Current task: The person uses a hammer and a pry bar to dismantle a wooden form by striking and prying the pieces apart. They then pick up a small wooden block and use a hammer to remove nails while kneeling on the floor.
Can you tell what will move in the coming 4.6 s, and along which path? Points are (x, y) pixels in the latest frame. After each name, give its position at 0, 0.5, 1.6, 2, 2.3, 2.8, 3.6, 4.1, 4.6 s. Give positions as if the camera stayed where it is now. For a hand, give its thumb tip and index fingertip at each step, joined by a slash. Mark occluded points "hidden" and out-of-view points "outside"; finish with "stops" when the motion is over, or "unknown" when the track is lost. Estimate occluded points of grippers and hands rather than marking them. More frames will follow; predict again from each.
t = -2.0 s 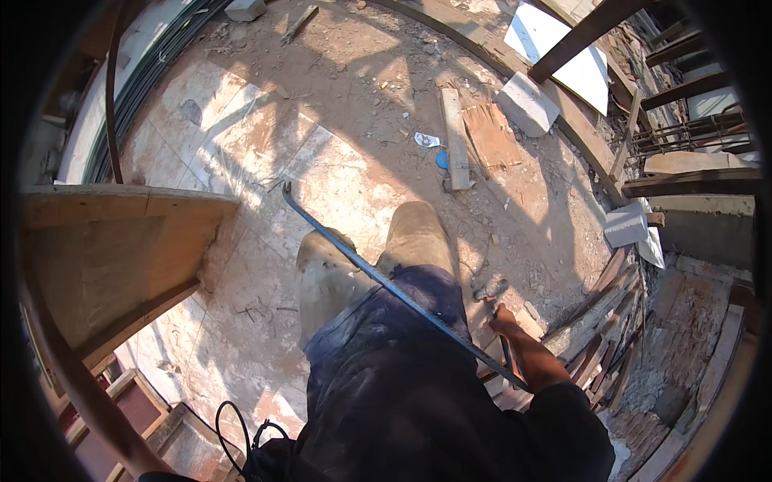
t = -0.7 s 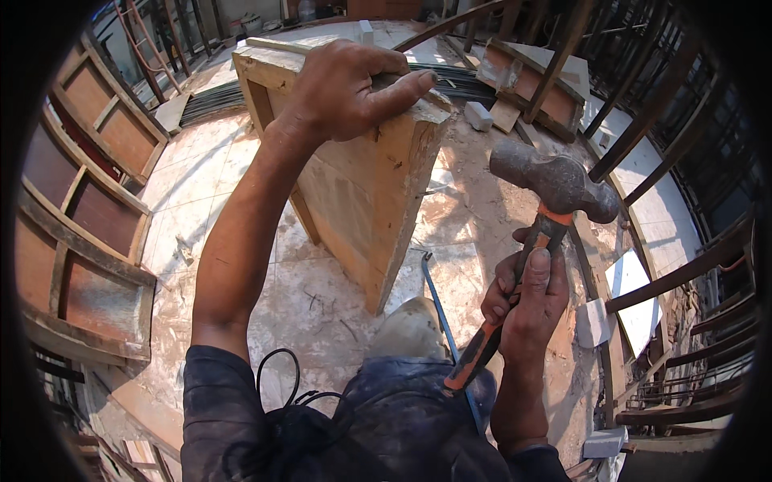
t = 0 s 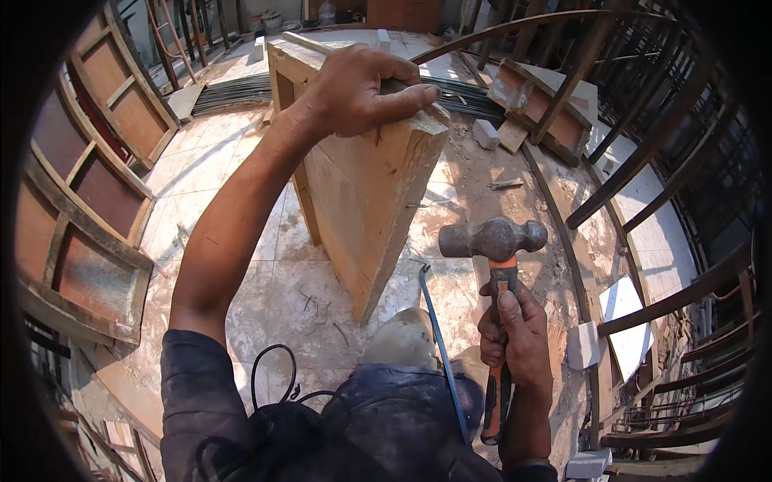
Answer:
wooden form panel with reddish plywood face: (356, 187) (372, 180) (343, 193) (334, 192) (336, 192) (312, 192) (304, 182) (258, 207) (246, 233)
ball-peen hammer with orange and black handle: (502, 319) (502, 320) (551, 288) (484, 312) (518, 286) (534, 275) (407, 318) (529, 301) (488, 325)
left hand: (428, 88)/(408, 82) (449, 87)/(428, 87) (407, 77)/(378, 84) (408, 84)/(383, 76) (412, 130)/(385, 76) (361, 121)/(339, 79) (365, 88)/(342, 63) (393, 71)/(337, 65) (374, 117)/(343, 77)
right hand: (509, 285)/(490, 287) (506, 281)/(489, 290) (605, 238)/(580, 230) (501, 263)/(474, 278) (555, 231)/(528, 232) (573, 219)/(545, 219) (394, 274)/(388, 296) (570, 241)/(547, 249) (506, 261)/(491, 274)

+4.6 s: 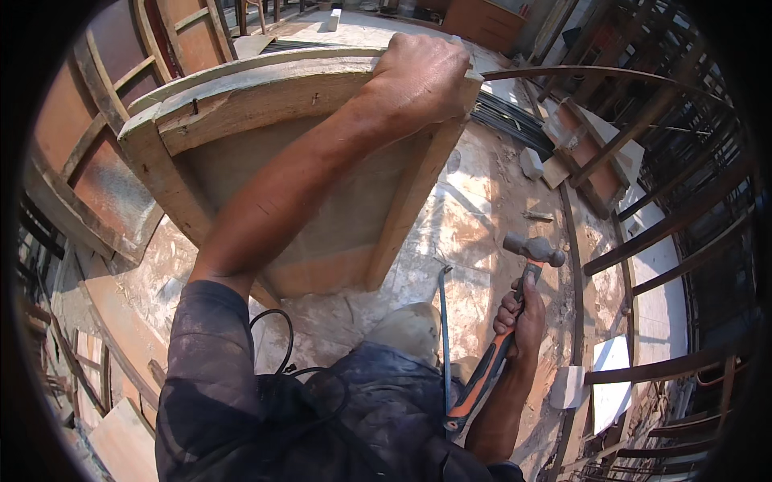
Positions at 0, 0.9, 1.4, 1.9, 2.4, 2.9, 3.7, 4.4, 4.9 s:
wooden form panel with reddish plywood face: (308, 181) (464, 187) (442, 273) (451, 274) (448, 274) (453, 275) (469, 270) (511, 287) (518, 298)
ball-peen hammer with orange and black handle: (504, 331) (549, 347) (498, 396) (476, 404) (492, 395) (495, 406) (529, 400) (515, 428) (566, 384)
left hand: (460, 112)/(440, 69) (501, 196)/(499, 153) (418, 360)/(450, 350) (427, 367)/(465, 348) (430, 364)/(461, 336) (424, 316)/(436, 279) (431, 258)/(408, 267) (482, 319)/(463, 328) (529, 326)/(529, 304)
right hand: (535, 276)/(518, 285) (571, 309)/(558, 315) (508, 361)/(504, 366) (487, 372)/(481, 378) (501, 371)/(490, 378) (507, 372)/(500, 380) (546, 375)/(538, 380) (532, 409)/(526, 412) (574, 375)/(568, 377)

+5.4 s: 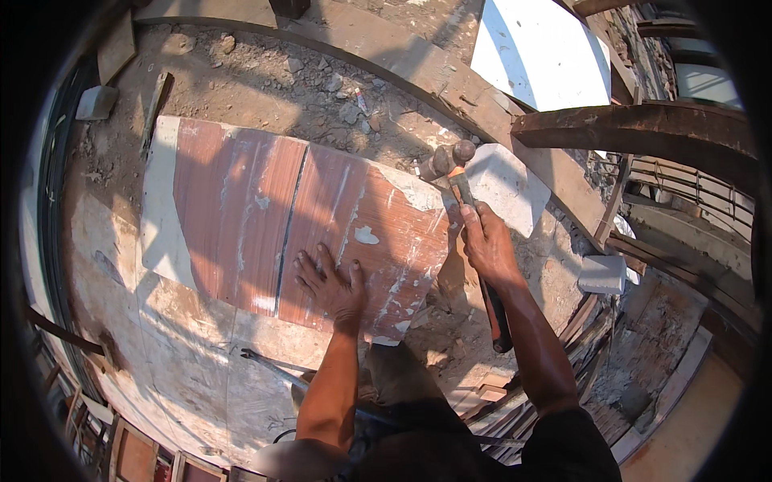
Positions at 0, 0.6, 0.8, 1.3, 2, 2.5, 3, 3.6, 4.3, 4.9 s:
ball-peen hammer with orange and black handle: (479, 247) (506, 200) (490, 228) (493, 229) (525, 182) (527, 163) (520, 179) (506, 221) (529, 170) (542, 179)
right hand: (467, 210)/(466, 213) (504, 169)/(495, 186) (485, 194)/(481, 209) (480, 181)/(483, 197) (527, 128)/(520, 161) (522, 105)/(518, 138) (514, 122)/(510, 153) (461, 178)/(482, 200) (507, 104)/(519, 142) (554, 110)/(534, 139)

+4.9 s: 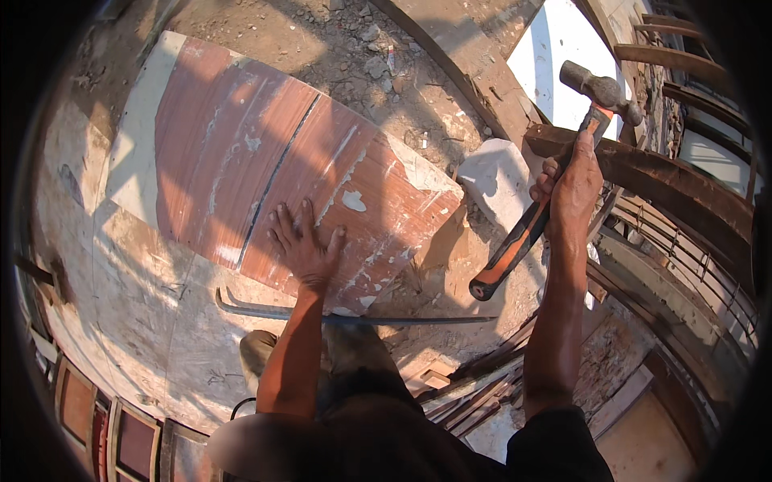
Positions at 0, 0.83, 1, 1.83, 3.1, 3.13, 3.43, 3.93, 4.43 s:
ball-peen hammer with orange and black handle: (555, 190) (476, 236) (522, 228) (467, 239) (497, 218) (505, 216) (474, 250) (484, 241) (485, 243)
right hand: (587, 135)/(558, 153) (479, 174)/(477, 201) (556, 162)/(535, 189) (458, 183)/(458, 202) (499, 173)/(497, 179) (503, 173)/(501, 180) (467, 197)/(468, 205) (469, 189)/(470, 194) (473, 188)/(474, 199)

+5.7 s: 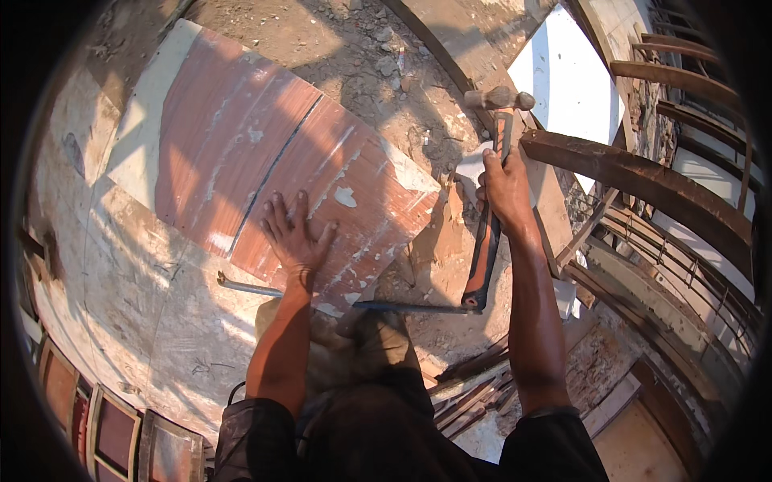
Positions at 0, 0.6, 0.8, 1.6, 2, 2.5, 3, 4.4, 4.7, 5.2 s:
wooden form panel with reddish plywood face: (274, 164) (274, 164) (274, 164) (274, 164) (274, 164) (274, 164) (274, 164) (259, 178) (251, 178) (170, 241)
ball-peen hammer with orange and black handle: (493, 199) (464, 223) (516, 207) (463, 222) (464, 233) (477, 224) (474, 218) (435, 285) stops
left hand: (333, 225)/(300, 194) (333, 225)/(301, 194) (328, 226)/(295, 196) (334, 228)/(302, 196) (332, 227)/(300, 196) (330, 227)/(297, 196) (329, 225)/(297, 195) (318, 314)/(294, 282) (306, 340)/(280, 309) (192, 417)/(160, 441)
right hand: (485, 157)/(488, 163) (455, 179)/(461, 185) (502, 153)/(505, 165) (445, 193)/(453, 198) (465, 181)/(471, 186) (476, 174)/(478, 181) (474, 168)/(479, 174) (387, 245)/(401, 233) (392, 218)/(371, 208) outside/(262, 400)

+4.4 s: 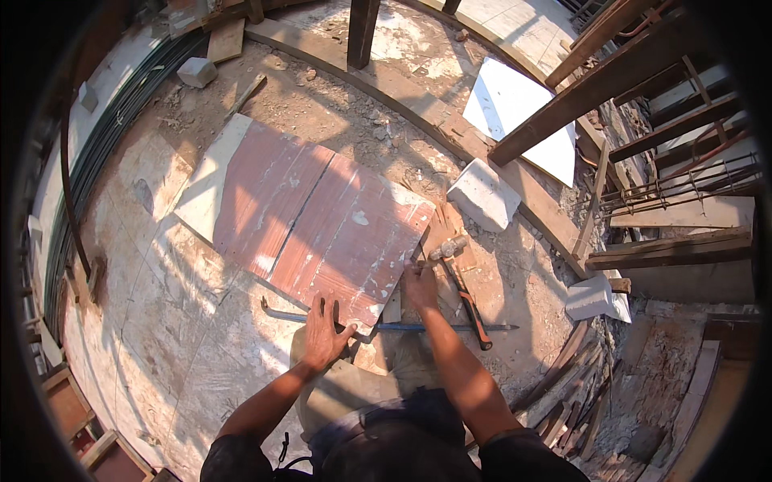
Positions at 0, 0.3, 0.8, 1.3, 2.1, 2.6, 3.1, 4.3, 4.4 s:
wooden form panel with reddish plywood face: (306, 222) (299, 219) (254, 171) (111, 271) (125, 271) (136, 246) hidden (139, 227) (137, 228)
blue steel pry bar: (386, 325) (386, 325) (386, 325) (386, 325) (389, 310) (385, 309) (363, 315) (276, 334) (275, 337)
left hand: (357, 329)/(334, 293) (343, 342)/(319, 305) (211, 300)/(169, 287) unknown
right hand: (413, 262)/(425, 258) (412, 238)/(397, 243) (281, 165)/(297, 172) (398, 310)/(399, 310) (402, 317)/(408, 299) (397, 316)/(409, 307) (422, 353)/(438, 358) (223, 314)/(220, 260) (220, 311)/(216, 258)

